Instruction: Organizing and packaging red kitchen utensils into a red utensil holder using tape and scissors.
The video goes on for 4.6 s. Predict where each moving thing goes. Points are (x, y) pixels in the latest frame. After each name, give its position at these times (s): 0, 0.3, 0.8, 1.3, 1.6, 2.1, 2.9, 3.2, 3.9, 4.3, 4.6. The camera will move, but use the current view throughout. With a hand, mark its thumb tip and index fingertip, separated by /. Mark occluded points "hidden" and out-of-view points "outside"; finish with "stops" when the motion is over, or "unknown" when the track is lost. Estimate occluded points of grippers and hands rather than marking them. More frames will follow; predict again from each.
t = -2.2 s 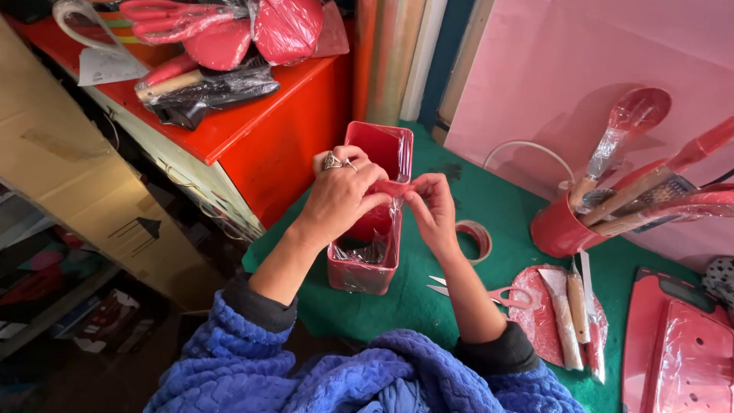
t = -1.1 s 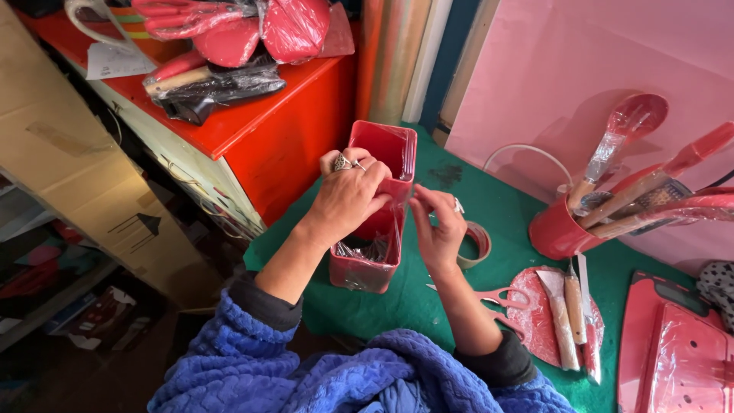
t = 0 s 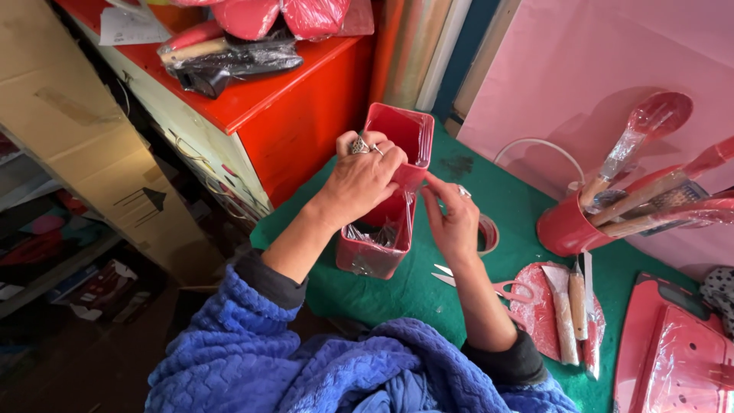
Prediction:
red two-compartment utensil holder: (388, 197) (388, 193) (387, 193) (387, 186) (384, 186) (386, 175) stops
roll of clear tape: (485, 234) (485, 234) (485, 234) (485, 234) (479, 234) (483, 222) (438, 274) (392, 286) (385, 343) (416, 327) (426, 330)
left hand: (394, 184)/(398, 164) (380, 187)/(374, 121) (369, 190)/(361, 120) (366, 183)/(356, 141) (365, 183)/(353, 138) (388, 200)/(358, 134) (421, 270)/(415, 259) (380, 270)/(373, 267) (337, 288)/(331, 286) (401, 288)/(390, 282) (421, 278)/(409, 273)
right hand: (426, 193)/(427, 174) (454, 194)/(458, 177) (484, 201)/(494, 184) (505, 207)/(516, 192) (470, 243)/(472, 229) (473, 242)/(477, 235) (429, 297)/(449, 285) (402, 302)/(418, 286) (414, 378)/(397, 346) (426, 354)/(411, 333) (431, 355)/(418, 338)

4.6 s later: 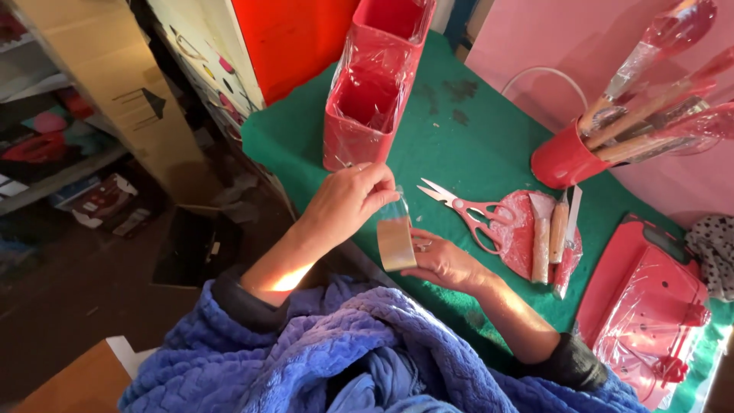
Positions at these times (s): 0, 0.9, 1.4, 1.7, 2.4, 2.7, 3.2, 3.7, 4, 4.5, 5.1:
roll of clear tape: (396, 242) (404, 204) (403, 204) (401, 207) (398, 212) (398, 213) (404, 220) (409, 214) stops
pink-handled scissors: (463, 206) (462, 200) (493, 200) (471, 213) (447, 207) (447, 209) (454, 214) (455, 222) (452, 219) (447, 221) (465, 202)
piece of clear tape: hidden hidden hidden hidden hidden hidden (404, 166) (417, 256) (417, 261) stops
left hand: (397, 191)/(384, 184) (420, 179)/(415, 173) (419, 177)/(415, 173) (419, 178)/(414, 175) (416, 181)/(412, 180) (415, 183)/(410, 180) (389, 162)/(383, 156) (411, 257)/(408, 219) (412, 267)/(414, 211) (413, 271)/(418, 208) (411, 268)/(412, 210)
right hand: (402, 278)/(390, 261) (486, 234)/(488, 204) (503, 231)/(526, 196) (478, 251)/(491, 205) (468, 234)/(474, 204) (470, 236)/(473, 204) (462, 255)/(474, 211) (461, 258)/(462, 226) (469, 247)/(450, 239) (490, 235)/(437, 230) (473, 231)/(494, 208)

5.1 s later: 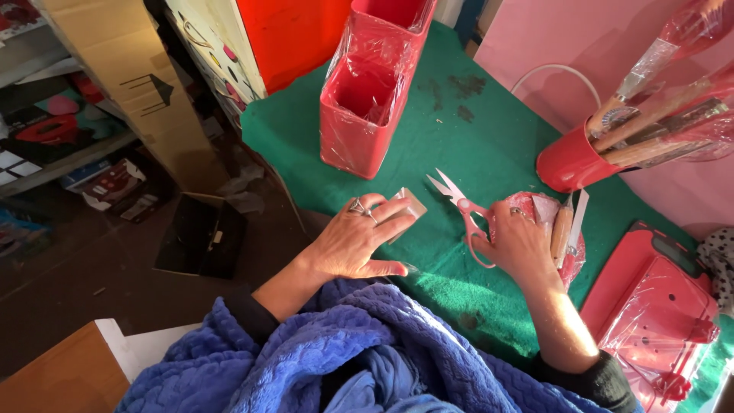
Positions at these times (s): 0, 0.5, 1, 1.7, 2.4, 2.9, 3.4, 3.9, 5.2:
piece of clear tape: (411, 271) (409, 273) (408, 275) (408, 276) (409, 271) (408, 241) (406, 241) (413, 242) (414, 224)
left hand: (406, 274)/(410, 214) (405, 279)/(410, 211) (401, 278)/(407, 207) (400, 278)/(406, 206) (398, 271)/(403, 221) (404, 250)/(400, 221) (395, 243)/(395, 223) (409, 253)/(408, 224) (391, 223)/(398, 214)
right hand: (474, 237)/(497, 215) (420, 224)/(426, 208) (417, 219)/(424, 203) (418, 222)/(418, 212) (417, 220)/(417, 219) (417, 222)/(416, 221) (418, 223)/(420, 219) (423, 222)/(422, 226) (419, 226)/(421, 205)

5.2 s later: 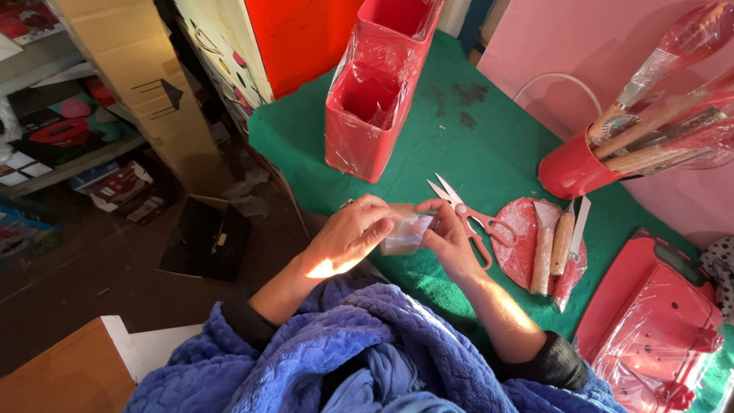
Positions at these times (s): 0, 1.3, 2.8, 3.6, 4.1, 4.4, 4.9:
red two-compartment utensil holder: (377, 86) (377, 86) (369, 106) (370, 110) (373, 111) (370, 110) (365, 108)
roll of clear tape: (400, 229) (473, 171) stops
piece of clear tape: (413, 228) (338, 195) (345, 103) hidden hidden hidden hidden
left hand: (390, 226)/(397, 218) (342, 194)/(304, 173) (334, 111)/(319, 71) (341, 117)/(338, 90) (347, 118)/(336, 94) (347, 118)/(335, 98) (338, 118)/(335, 95)
right hand: (419, 230)/(421, 210) (433, 172)/(376, 187) (368, 116)/(358, 94) (360, 114)/(357, 101) (358, 111)/(356, 104) (352, 102)/(348, 92) (357, 111)/(349, 72)

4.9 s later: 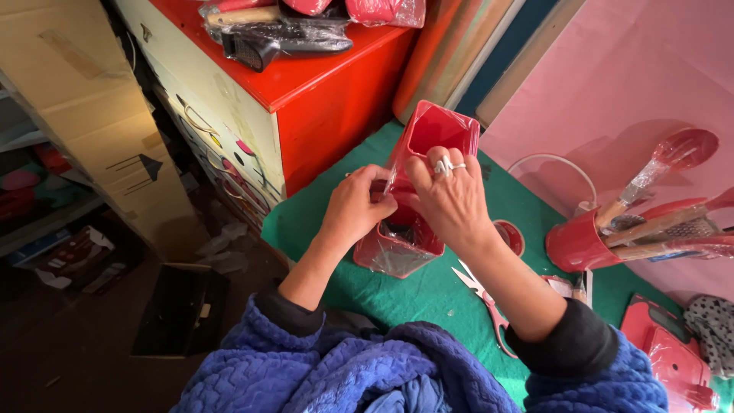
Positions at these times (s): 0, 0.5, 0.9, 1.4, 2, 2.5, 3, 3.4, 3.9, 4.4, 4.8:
red two-compartment utensil holder: (415, 189) (420, 192) (427, 191) (431, 196) (459, 207) (453, 207) (456, 211) (450, 209) (447, 213) (440, 213) (437, 209)
left hand: (392, 199)/(388, 178) (399, 206)/(390, 174) (406, 268)/(409, 244) (387, 244)/(400, 237) (454, 219)/(467, 200) (490, 215)/(488, 202) (482, 218)/(474, 207) (483, 218)/(471, 209) (482, 224)/(469, 211) (379, 235)/(345, 171) (361, 224)/(359, 179)
right hand: (415, 196)/(412, 164) (420, 210)/(431, 162) (450, 200)/(464, 163) (448, 200)/(462, 168) (507, 212)/(523, 181) (498, 211)/(509, 191) (505, 214)/(515, 206) (504, 158)/(508, 146) (504, 159)/(506, 155) (516, 248)/(534, 210) (492, 248)/(488, 214)

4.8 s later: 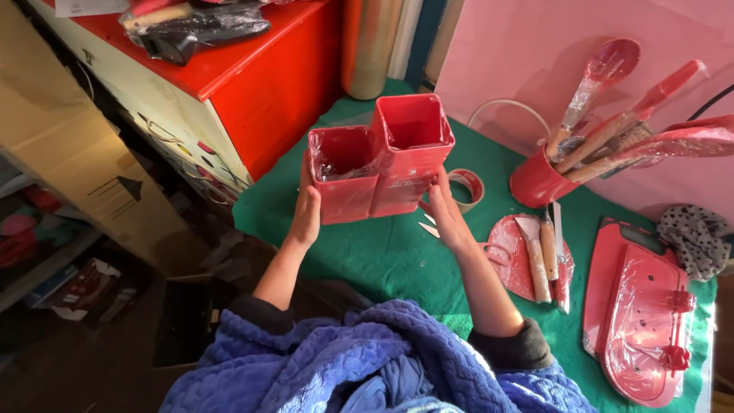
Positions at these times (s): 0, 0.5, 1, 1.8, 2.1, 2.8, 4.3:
red two-compartment utensil holder: (378, 161) (381, 160) (394, 156) (394, 156) (394, 156) (394, 156) (381, 153)
red plastic-wrapped base tray: (647, 321) (647, 321) (647, 321) (654, 297) (652, 299) (577, 272) (384, 256)
left hand: (308, 190)/(306, 151) (373, 190)/(361, 169) (336, 204)/(314, 173) (318, 208)/(288, 180) (319, 206)/(290, 178) (325, 207)/(290, 169) (340, 209)/(313, 140)
right hand: (437, 186)/(435, 158) (462, 207)/(466, 177) (607, 310)/(707, 324) (594, 314)/(690, 321) (597, 319)/(691, 321) (534, 313)/(620, 279) (475, 264)/(465, 233)

